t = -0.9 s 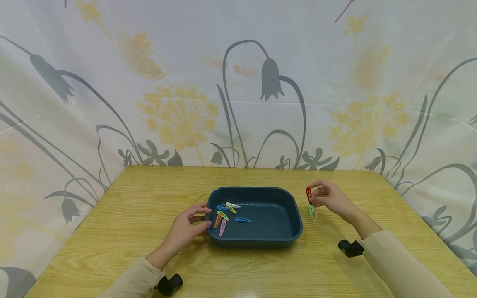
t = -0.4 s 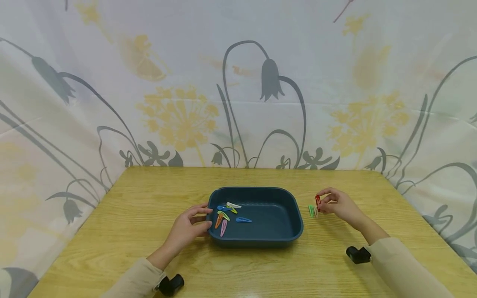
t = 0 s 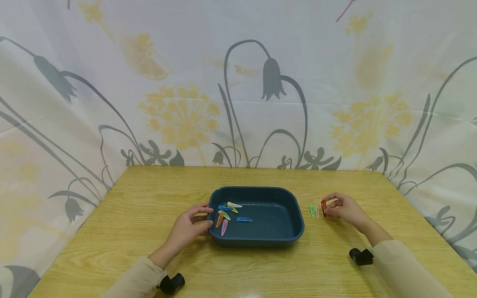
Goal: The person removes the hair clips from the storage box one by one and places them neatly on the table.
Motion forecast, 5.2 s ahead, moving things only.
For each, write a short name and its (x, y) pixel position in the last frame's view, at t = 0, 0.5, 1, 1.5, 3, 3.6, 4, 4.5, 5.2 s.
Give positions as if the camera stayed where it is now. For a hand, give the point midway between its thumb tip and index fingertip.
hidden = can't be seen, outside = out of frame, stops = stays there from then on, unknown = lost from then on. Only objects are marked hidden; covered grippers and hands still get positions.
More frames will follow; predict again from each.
right hand: (324, 204) (324, 208) (324, 209) (323, 209) (302, 187) (287, 185) (277, 184) (263, 188) (252, 202)

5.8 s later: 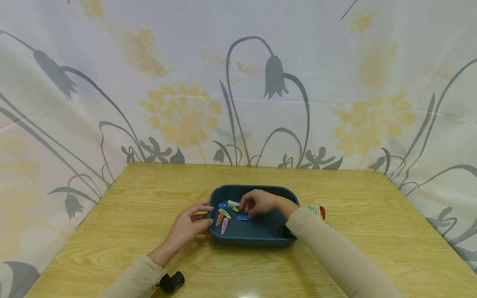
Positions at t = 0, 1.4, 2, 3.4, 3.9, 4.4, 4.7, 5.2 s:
blue hair clip: (244, 218) (245, 211) (253, 194) (303, 188) (320, 199) (327, 202) (329, 204) (330, 208)
right hand: (247, 212) (247, 209) (254, 194) (305, 188) (320, 197) (326, 200) (328, 201) (330, 204)

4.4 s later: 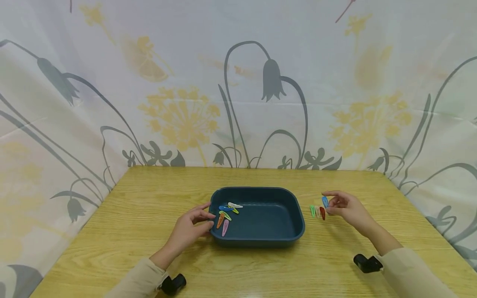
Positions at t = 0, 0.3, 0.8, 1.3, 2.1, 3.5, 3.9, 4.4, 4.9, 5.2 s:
blue hair clip: (326, 202) (328, 204) (330, 208) (329, 213) stops
right hand: (325, 200) (327, 201) (330, 204) (329, 210) (328, 209) (304, 186) (294, 185) (277, 185) (263, 189) (255, 192)

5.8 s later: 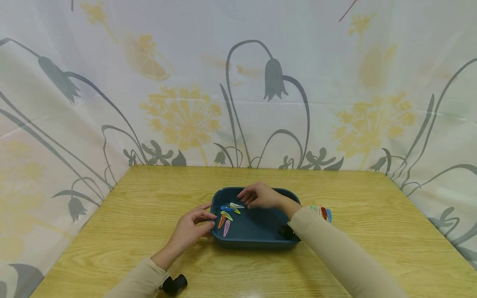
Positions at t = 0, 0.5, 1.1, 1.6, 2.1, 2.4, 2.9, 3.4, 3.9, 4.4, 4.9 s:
white hair clip: (236, 205) (237, 206) (236, 207) (237, 210) (238, 209) (239, 205) (246, 196) (261, 190) (283, 192) (299, 195) (312, 199)
right hand: (245, 202) (241, 207) (240, 210) (239, 210) (240, 208) (240, 204) (248, 194) (263, 188) (284, 190) (300, 194) (313, 197)

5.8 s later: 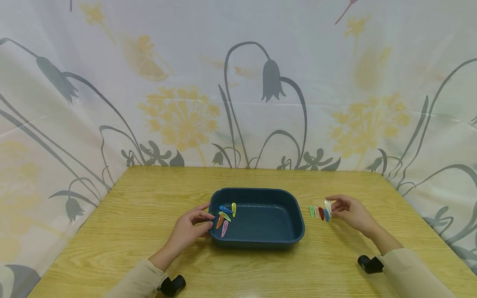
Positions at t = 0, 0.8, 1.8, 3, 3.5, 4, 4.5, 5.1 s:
white hair clip: (328, 206) (332, 213) stops
right hand: (329, 204) (332, 212) (332, 212) (310, 186) (297, 185) (284, 186) (270, 187) (252, 193)

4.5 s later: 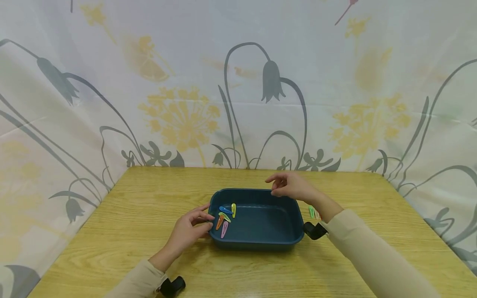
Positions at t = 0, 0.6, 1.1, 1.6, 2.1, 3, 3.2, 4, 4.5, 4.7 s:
yellow hair clip: (233, 210) (233, 210) (233, 210) (232, 210) (234, 213) (235, 213) (235, 211) (241, 192) (258, 185) (265, 185)
right hand: (270, 188) (252, 194) (245, 203) (237, 208) (235, 212) (238, 212) (237, 210) (242, 190) (258, 184) (266, 184)

